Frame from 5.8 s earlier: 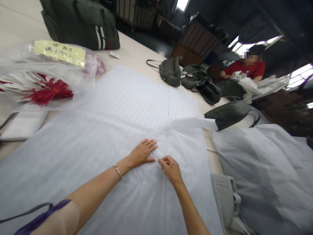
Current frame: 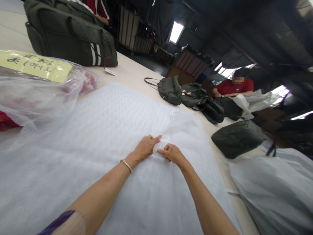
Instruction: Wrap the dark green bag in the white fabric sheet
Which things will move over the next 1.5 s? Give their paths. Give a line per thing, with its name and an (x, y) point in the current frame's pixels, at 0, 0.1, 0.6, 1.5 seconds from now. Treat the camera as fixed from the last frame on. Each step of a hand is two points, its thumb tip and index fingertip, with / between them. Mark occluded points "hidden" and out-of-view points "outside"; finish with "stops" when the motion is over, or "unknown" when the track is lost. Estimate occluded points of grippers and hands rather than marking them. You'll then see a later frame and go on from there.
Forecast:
white fabric sheet: (134, 170) (134, 167) (140, 150) (131, 146)
left hand: (154, 144)/(162, 136) (153, 144)/(162, 136) (154, 145)/(161, 141) (160, 152)/(162, 146)
right hand: (157, 150)/(163, 151) (158, 148)/(164, 146) (167, 132)/(167, 128) (165, 110)/(169, 107)

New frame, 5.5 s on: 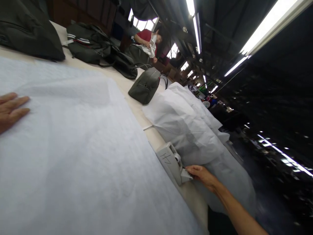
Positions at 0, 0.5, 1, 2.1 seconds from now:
white fabric sheet: hidden (3, 190) outside outside

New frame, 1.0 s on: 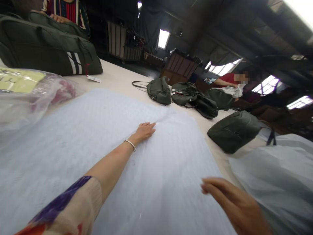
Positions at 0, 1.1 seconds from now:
white fabric sheet: (130, 170) (133, 158)
left hand: (154, 130)/(156, 124) (148, 123)/(155, 119)
right hand: (201, 182)/(201, 182) (150, 131)/(154, 129)

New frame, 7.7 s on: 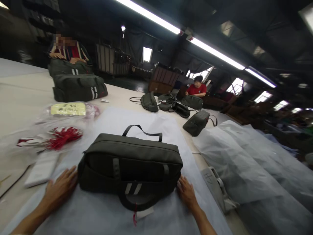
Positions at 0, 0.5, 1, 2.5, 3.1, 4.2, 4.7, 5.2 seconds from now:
white fabric sheet: (125, 209) (109, 225) stops
dark green duffel bag with white stripes: (130, 166) (135, 168) (135, 171) (135, 165) (127, 179) (130, 162) (133, 164) (131, 167)
right hand: (179, 182)/(178, 175) (161, 135)/(162, 140) (160, 140)/(161, 146) (157, 226)/(149, 211) (184, 179)/(185, 174) (150, 143)/(152, 143) (171, 129)/(168, 135) (159, 138)/(160, 139)

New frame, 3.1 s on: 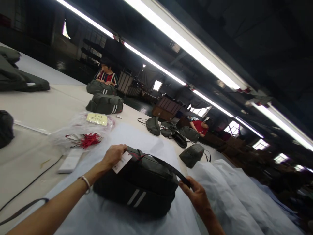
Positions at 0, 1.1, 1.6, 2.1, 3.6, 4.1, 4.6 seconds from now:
white fabric sheet: (127, 215) (127, 215) (127, 215) (127, 215) (136, 156) (136, 156) (145, 144)
dark green duffel bag with white stripes: (137, 183) (133, 175) (137, 177) (133, 180) (119, 173) (119, 173) (125, 172)
right hand: (180, 184)/(180, 184) (154, 161)/(156, 162) (172, 153)/(168, 158) (162, 158)/(162, 160) (155, 149)/(154, 147) (150, 146)/(152, 147) (154, 138)/(157, 140)

